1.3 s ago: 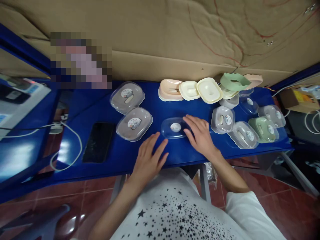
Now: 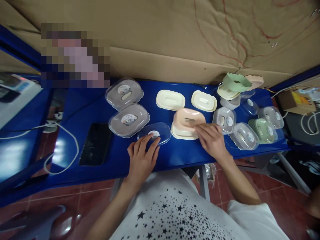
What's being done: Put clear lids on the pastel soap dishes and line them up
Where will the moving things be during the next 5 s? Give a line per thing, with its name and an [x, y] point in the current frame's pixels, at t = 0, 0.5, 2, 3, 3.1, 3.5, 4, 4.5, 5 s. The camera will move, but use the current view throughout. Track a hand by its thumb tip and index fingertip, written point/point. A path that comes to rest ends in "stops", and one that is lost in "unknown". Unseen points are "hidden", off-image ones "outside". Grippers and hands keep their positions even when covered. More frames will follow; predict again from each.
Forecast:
clear lid with sticker: [154, 134] [156, 132] [158, 135] [143, 134] stops
peach slotted soap dish insert: [189, 120] [186, 136] [159, 137] [144, 135] stops
cream soap dish base: [170, 100] [170, 100] [175, 106] [184, 142] [184, 143] [180, 143] hidden hidden hidden
green slotted soap dish insert: [237, 82] [237, 82] [237, 82] [235, 78] [242, 73] [195, 132] [184, 142] [183, 142] [181, 143]
left hand: [156, 146]/[159, 138] [160, 142]/[162, 132] [158, 147]/[157, 134] [175, 155]/[182, 149] [174, 155]/[181, 149] [172, 154]/[175, 141] [172, 154]/[177, 142] [171, 155]/[175, 145] [172, 156]/[174, 148]
right hand: [197, 132]/[190, 123] [193, 149]/[182, 145] [179, 119]/[176, 110] [230, 84]/[234, 79] [232, 87]/[236, 83] [204, 141]/[209, 130] [194, 145]/[198, 134] [199, 142]/[197, 130] [185, 155]/[184, 140]

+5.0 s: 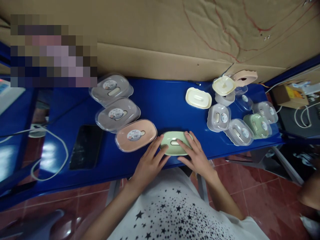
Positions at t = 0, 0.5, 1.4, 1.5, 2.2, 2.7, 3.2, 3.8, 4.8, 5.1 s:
clear lid with sticker: [134, 135] [134, 135] [134, 135] [134, 135] [134, 135] [134, 135] [157, 111] [155, 83] stops
peach slotted soap dish insert: [136, 136] [136, 136] [136, 136] [136, 136] [136, 136] [136, 136] [158, 113] [156, 87] stops
cream scalloped soap dish base: [198, 98] [198, 98] [198, 98] [198, 98] [198, 98] [198, 98] [198, 98] [197, 102] [154, 133] [141, 134]
green slotted soap dish insert: [175, 143] [176, 144] [177, 145] [177, 145] [178, 147] [178, 145] [190, 132] [161, 115] [157, 107] [157, 107]
clear lid with sticker: [241, 89] [219, 108] [177, 144] [178, 142] [178, 145] [179, 143] [190, 130] [160, 113] [156, 104] [156, 104]
lavender slotted soap dish insert: [225, 99] [225, 99] [225, 99] [225, 99] [225, 99] [225, 99] [225, 99] [225, 99] [210, 107] [179, 133]
left hand: [167, 155]/[169, 148] [167, 155]/[169, 149] [167, 155]/[170, 143] [167, 155]/[170, 142] [168, 156]/[166, 139] [159, 159]/[161, 145] [153, 131]/[157, 119] [159, 131]/[163, 117] [148, 148]/[153, 143] [137, 151]/[142, 147]
right hand: [180, 155]/[179, 139] [234, 96]/[236, 88] [182, 154]/[180, 137] [178, 159]/[180, 137] [179, 159]/[176, 143] [180, 155]/[179, 140] [189, 142]/[188, 127] [196, 112]/[193, 109] [215, 119]/[211, 112] [197, 139]/[189, 134]

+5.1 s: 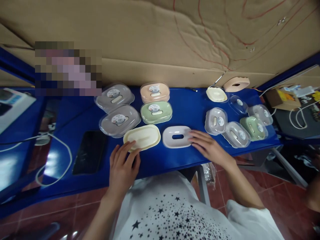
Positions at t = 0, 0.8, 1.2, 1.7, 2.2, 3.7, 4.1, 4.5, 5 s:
lavender slotted soap dish insert: [178, 137] [177, 136] [175, 135] [181, 140] [178, 142] [174, 143] [172, 143] [174, 142] [176, 143]
cream scalloped soap dish base: [217, 94] [206, 110] [199, 132] hidden hidden hidden hidden hidden hidden
clear lid with sticker: hidden [218, 94] [218, 94] [218, 94] [218, 94] [176, 140] [172, 142] [174, 140] [177, 142]
left hand: [138, 155]/[142, 150] [163, 152]/[166, 143] [171, 151]/[174, 146] [177, 152]/[179, 149] [145, 151]/[145, 139] [167, 157]/[173, 145] [165, 157]/[166, 146] [168, 156]/[170, 145] [173, 154]/[171, 144]
right hand: [196, 142]/[187, 137] [216, 120]/[216, 116] [204, 140]/[209, 131] [187, 153]/[187, 138] [184, 153]/[180, 143] [190, 148]/[193, 139] [180, 153]/[175, 142] [183, 151]/[182, 139] [184, 155]/[183, 135]

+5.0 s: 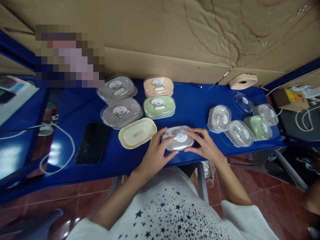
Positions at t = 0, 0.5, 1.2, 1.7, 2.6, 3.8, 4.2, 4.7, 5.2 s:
cream scalloped soap dish base: [138, 133] [137, 132] [142, 132] [143, 132] [143, 132] [144, 132] [150, 138] [151, 137] [147, 136]
lavender slotted soap dish insert: [178, 139] [185, 129] [187, 99] [185, 95] [184, 93] [187, 95] stops
clear lid with sticker: [179, 137] [187, 128] [188, 97] [186, 94] [185, 92] [189, 93] stops
clear lid with sticker: [243, 103] [243, 103] [243, 103] [243, 103] [243, 103] [239, 102] [239, 96] [188, 128] [188, 128]
left hand: [175, 150]/[173, 139] [159, 145]/[160, 132] [143, 147]/[145, 138] [143, 146]/[145, 137] [143, 146]/[145, 137] [144, 145]/[147, 138] [139, 148]/[142, 140] [150, 145]/[139, 129] [146, 149]/[141, 137]
right hand: [185, 151]/[186, 131] [191, 141]/[189, 124] [187, 112]/[185, 87] [183, 107]/[182, 85] [182, 106]/[181, 84] [231, 107]/[240, 95] [231, 105]/[242, 89] [200, 124]/[197, 108] [244, 82]/[246, 75]

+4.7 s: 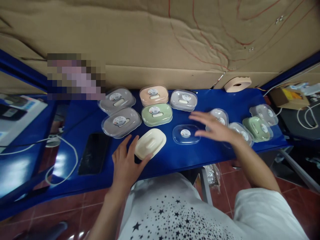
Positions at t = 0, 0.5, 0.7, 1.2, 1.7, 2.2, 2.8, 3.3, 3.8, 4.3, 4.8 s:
cream scalloped soap dish base: [150, 143] [146, 142] [143, 142] [145, 157] hidden hidden hidden hidden hidden hidden hidden
clear lid with sticker: [186, 134] [186, 134] [186, 134] [186, 134] [186, 134] [186, 134] [186, 132] [165, 146] [161, 148] [162, 147] [222, 95]
peach scalloped soap dish insert: [238, 84] [234, 85] [208, 115] [151, 151] [153, 152] [153, 151] [148, 149] [162, 148] [160, 150] [160, 150] [221, 97]
left hand: [149, 151]/[138, 137] [145, 155]/[140, 144] [142, 156]/[138, 144] [147, 163]/[137, 142] [147, 163]/[143, 144] [152, 162]/[147, 141] [145, 160]/[143, 148] [159, 159]/[151, 138] [161, 160]/[152, 137] [161, 161]/[151, 136] [157, 156]/[155, 139]
right hand: [197, 128]/[193, 113] [237, 84]/[239, 77] [217, 114]/[213, 93] [147, 144]/[141, 140] [159, 165]/[150, 152] [159, 164]/[150, 151] [189, 144]/[188, 128] [174, 158]/[171, 140] [168, 163]/[159, 148] [169, 161]/[159, 148] [221, 103]/[226, 91]

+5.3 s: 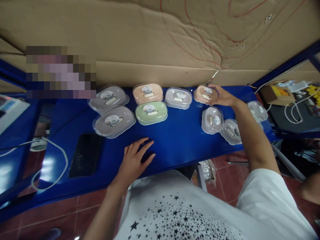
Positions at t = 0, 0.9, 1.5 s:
lavender soap dish with clear lid: [213, 120] [185, 112] [185, 109]
lavender soap dish with clear lid: [231, 131] [231, 131] [216, 119]
right hand: [207, 101]/[208, 87] [182, 129]/[187, 113] [217, 127]/[216, 117]

